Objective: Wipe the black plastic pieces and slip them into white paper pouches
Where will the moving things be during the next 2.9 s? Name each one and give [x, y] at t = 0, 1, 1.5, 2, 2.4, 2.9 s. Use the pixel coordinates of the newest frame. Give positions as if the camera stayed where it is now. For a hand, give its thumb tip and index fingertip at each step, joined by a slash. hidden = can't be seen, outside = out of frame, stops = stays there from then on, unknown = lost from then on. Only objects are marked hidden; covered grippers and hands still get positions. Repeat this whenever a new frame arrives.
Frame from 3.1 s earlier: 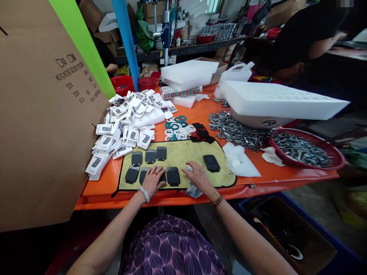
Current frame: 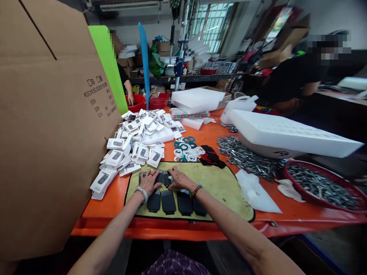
left hand: [160, 183]/[160, 172] [140, 207]/[136, 200] [132, 214]/[130, 205] [145, 187]/[144, 179] [141, 186]/[142, 181] [151, 181]/[147, 170]
right hand: [170, 190]/[168, 175] [224, 185]/[223, 177] [223, 193]/[223, 186] [218, 205]/[217, 200] [218, 204]/[217, 199] [164, 186]/[161, 175]

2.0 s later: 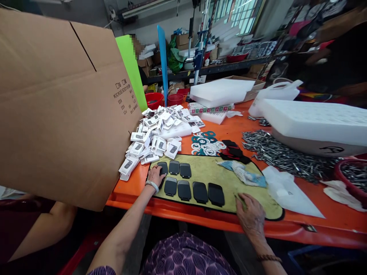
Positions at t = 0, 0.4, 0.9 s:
left hand: [164, 175]/[162, 168] [159, 174]/[161, 170] [168, 170]/[165, 161]
right hand: [238, 198]/[238, 195] [238, 197]/[237, 193] [181, 175]/[178, 165]

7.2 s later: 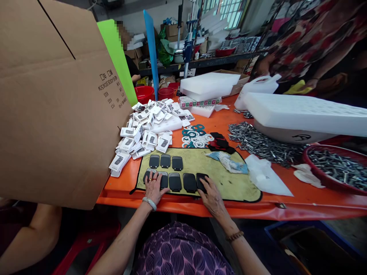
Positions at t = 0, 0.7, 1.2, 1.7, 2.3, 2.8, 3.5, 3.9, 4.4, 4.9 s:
white paper pouch: hidden hidden hidden hidden [278, 178] [185, 184] [182, 216] [183, 220] [145, 208] [139, 202]
left hand: [167, 187]/[162, 175] [152, 178]/[152, 172] [153, 178]/[151, 172] [153, 178]/[151, 172] [160, 176]/[156, 168] [189, 184]/[188, 179] [179, 192]/[176, 191] [175, 191]/[170, 195] [147, 201]/[146, 204] [140, 199]/[141, 202]
right hand: [200, 188]/[199, 179] [201, 188]/[199, 179] [205, 186]/[203, 177] [266, 173]/[265, 176] [262, 176]/[258, 177] [190, 188]/[187, 187] [179, 191]/[182, 199] [184, 189]/[184, 195] [154, 185]/[156, 183] [150, 181]/[151, 173]

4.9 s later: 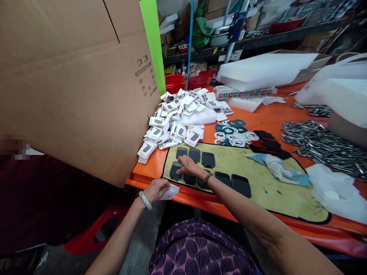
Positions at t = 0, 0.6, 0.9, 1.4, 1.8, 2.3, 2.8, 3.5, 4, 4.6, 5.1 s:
black plastic piece: [176, 171] [189, 176] [199, 178] [198, 180] [197, 180] hidden hidden hidden hidden hidden hidden
white paper pouch: [170, 192] [182, 190] [197, 193] [195, 203] [195, 198] [177, 177] [172, 168] stops
white paper pouch: hidden hidden hidden hidden hidden hidden [345, 189] [279, 185] [215, 200] [212, 206] [219, 208]
left hand: [168, 188]/[169, 191] [184, 187]/[180, 190] [196, 191]/[190, 192] [195, 180]/[186, 182] [195, 180]/[187, 182] [176, 161]/[171, 165] [172, 157]/[170, 156] [230, 185]/[222, 180] [206, 179]/[206, 184] [208, 187]/[205, 194] [206, 190]/[199, 194]
right hand: [177, 173]/[179, 165] [191, 174]/[191, 169] [202, 180]/[198, 174] [205, 188]/[205, 182] [205, 182]/[207, 186] [220, 177]/[220, 177] [348, 195]/[339, 196] [282, 187]/[277, 189] [211, 180]/[209, 169] [210, 182]/[210, 187] [212, 185]/[211, 196]

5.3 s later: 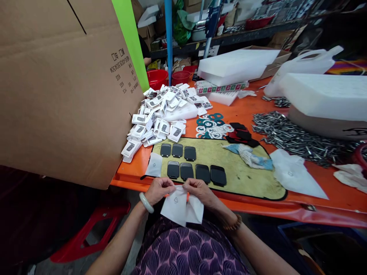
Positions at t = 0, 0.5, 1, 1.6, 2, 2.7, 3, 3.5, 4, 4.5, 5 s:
black plastic piece: [173, 170] [172, 169] [174, 168] [186, 176] [191, 183] hidden hidden hidden hidden hidden hidden
white paper pouch: [175, 205] [165, 182] [165, 182] [177, 188] [184, 203] [179, 182] [172, 169] [171, 165] stops
white paper pouch: [195, 209] [187, 181] [186, 178] [200, 196] [208, 208] [190, 198] [198, 191] [192, 185] [187, 192] [195, 199] [184, 206]
left hand: [178, 188]/[174, 189] [162, 185]/[164, 187] [161, 184]/[164, 186] [178, 186]/[177, 188] [191, 188]/[184, 188] [185, 188]/[181, 177] [173, 166]/[171, 163] [185, 175]/[187, 178] [191, 186]/[187, 178] [193, 187]/[188, 192] [186, 192]/[180, 193]
right hand: [183, 183]/[188, 189] [175, 176]/[176, 165] [177, 167]/[180, 160] [189, 179]/[187, 171] [192, 189]/[188, 177] [186, 173]/[191, 176] [196, 168]/[200, 170] [200, 167]/[201, 169] [190, 187]/[190, 181] [199, 189]/[200, 199] [190, 190]/[192, 197]

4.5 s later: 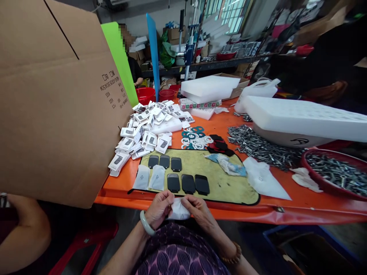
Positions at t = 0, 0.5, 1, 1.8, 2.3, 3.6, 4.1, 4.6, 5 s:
black plastic piece: [174, 183] [174, 183] [171, 183] [174, 190] [179, 195] [179, 189] [182, 193] [183, 201] hidden
white paper pouch: [178, 209] [169, 218] [163, 202] [167, 206] [174, 222] [175, 218] [187, 223] [184, 200] [175, 186]
left hand: [176, 196]/[172, 202] [170, 203]/[166, 204] [161, 199]/[164, 201] [171, 200]/[170, 202] [177, 200]/[173, 201] [174, 190]/[168, 191] [178, 197]/[170, 197] [180, 192]/[173, 193] [166, 182]/[159, 178]
right hand: [182, 198]/[184, 209] [174, 201]/[177, 207] [175, 187]/[172, 176] [175, 189]/[174, 181] [178, 192]/[182, 187] [190, 203]/[191, 203] [192, 199]/[195, 204] [192, 195]/[192, 193] [177, 176]/[177, 178]

